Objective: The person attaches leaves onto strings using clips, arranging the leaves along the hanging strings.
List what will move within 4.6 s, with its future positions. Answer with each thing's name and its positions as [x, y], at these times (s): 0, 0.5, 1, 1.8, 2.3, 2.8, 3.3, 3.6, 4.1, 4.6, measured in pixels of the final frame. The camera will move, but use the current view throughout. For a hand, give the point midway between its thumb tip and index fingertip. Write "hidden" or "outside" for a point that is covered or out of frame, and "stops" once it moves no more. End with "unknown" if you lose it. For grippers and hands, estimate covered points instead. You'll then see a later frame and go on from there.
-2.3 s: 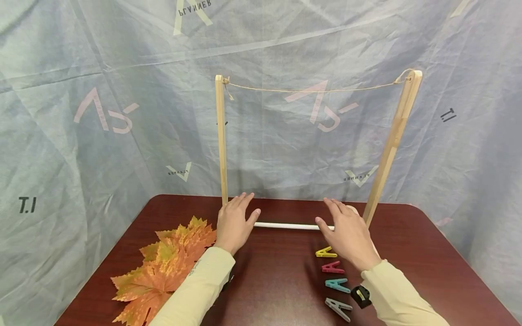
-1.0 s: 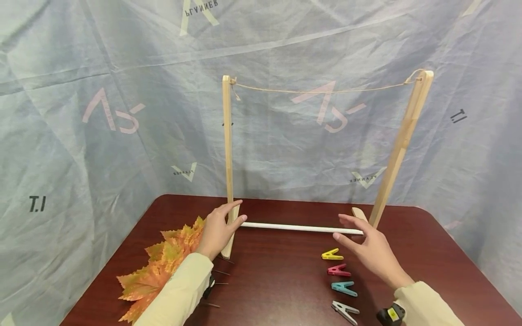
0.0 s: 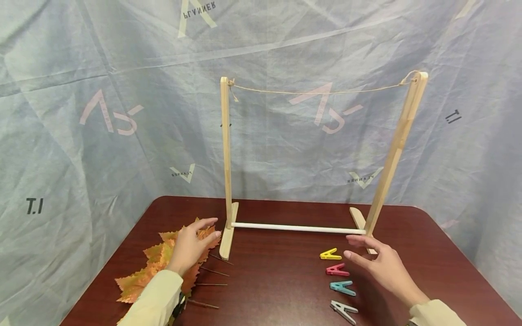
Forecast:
left hand: [230, 225] [226, 238] [227, 254] [226, 277] [225, 288] [223, 299] [223, 305] [221, 308] [221, 306] [220, 302]
right hand: [353, 243] [355, 253] [358, 264] [356, 281] [355, 295] [352, 301] [351, 305] [349, 309] [350, 313] [346, 305]

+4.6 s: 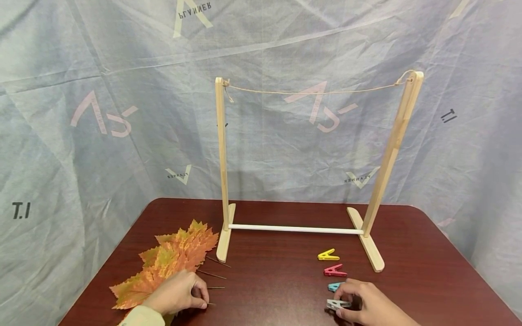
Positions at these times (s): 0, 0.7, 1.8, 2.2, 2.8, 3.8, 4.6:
gray clothespin: [338, 305] [337, 286] [339, 249] [338, 243] [339, 236] [338, 218] [325, 191]
orange maple leaf: [162, 316] [169, 305] [183, 280] [193, 270] [209, 257] [240, 235] [253, 212]
left hand: [217, 305] [221, 291] [241, 255] [245, 236] [250, 215] [269, 191] [278, 171]
right hand: [345, 306] [343, 285] [345, 249] [346, 244] [349, 236] [344, 215] [333, 190]

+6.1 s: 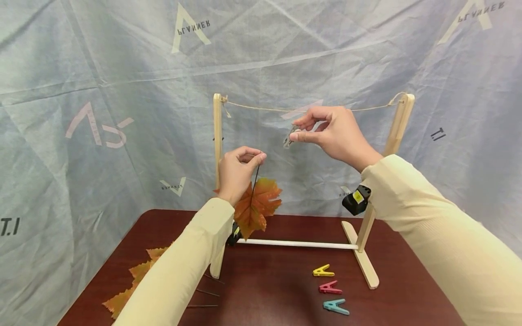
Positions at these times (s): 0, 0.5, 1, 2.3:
gray clothespin: [291, 137] [281, 117] [275, 101] [267, 98]
orange maple leaf: [254, 205] [258, 192] [262, 177] [263, 163]
left hand: [275, 154] [278, 139] [276, 125] [275, 115]
right hand: [301, 133] [290, 112] [283, 95] [276, 93]

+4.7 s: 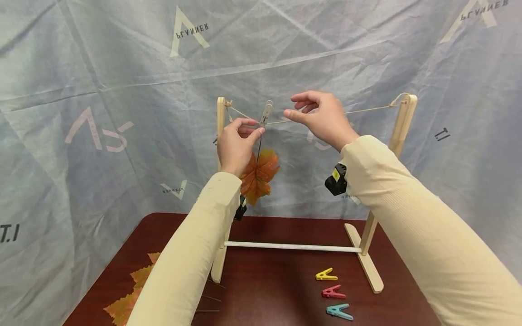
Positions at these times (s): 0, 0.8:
left hand: [270, 126] [278, 140]
right hand: [296, 107] [327, 122]

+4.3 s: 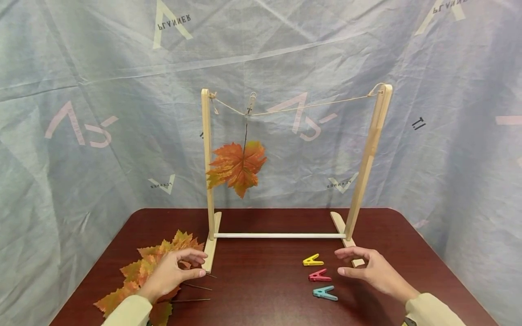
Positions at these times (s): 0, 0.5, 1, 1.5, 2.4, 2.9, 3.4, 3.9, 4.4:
teal clothespin: [325, 293] [325, 293] [325, 293] [325, 293] [324, 293] [323, 292] [324, 292] [324, 284] [324, 273]
orange maple leaf: [130, 299] [130, 299] [130, 299] [130, 299] [130, 299] [137, 297] [139, 295] [139, 293] [139, 289]
left hand: [218, 261] [215, 271] [216, 283] [215, 293] [213, 300] [212, 300] [211, 297] [211, 291] [211, 283]
right hand: [346, 259] [345, 268] [343, 275] [342, 282] [334, 290] [334, 294] [335, 294] [334, 286] [332, 273]

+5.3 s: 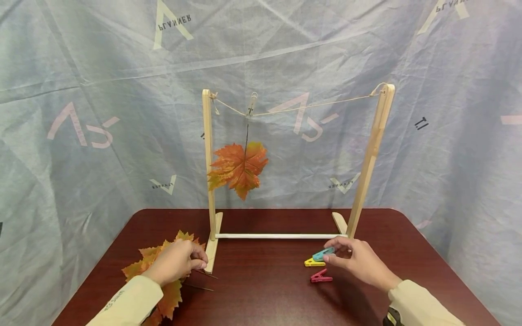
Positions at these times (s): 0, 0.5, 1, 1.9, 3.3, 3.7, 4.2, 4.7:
teal clothespin: [324, 254] [320, 240] [320, 232] [327, 210] [316, 177] [313, 166] [307, 150] [303, 131]
orange maple leaf: [158, 295] [168, 292] [182, 288] [207, 270] [250, 247] [256, 239] [261, 228] [267, 212]
left hand: [217, 265] [222, 252] [235, 245] [253, 224] [279, 197] [283, 188] [283, 175] [289, 157]
right hand: [333, 253] [329, 239] [328, 228] [335, 205] [325, 175] [322, 161] [316, 145] [311, 124]

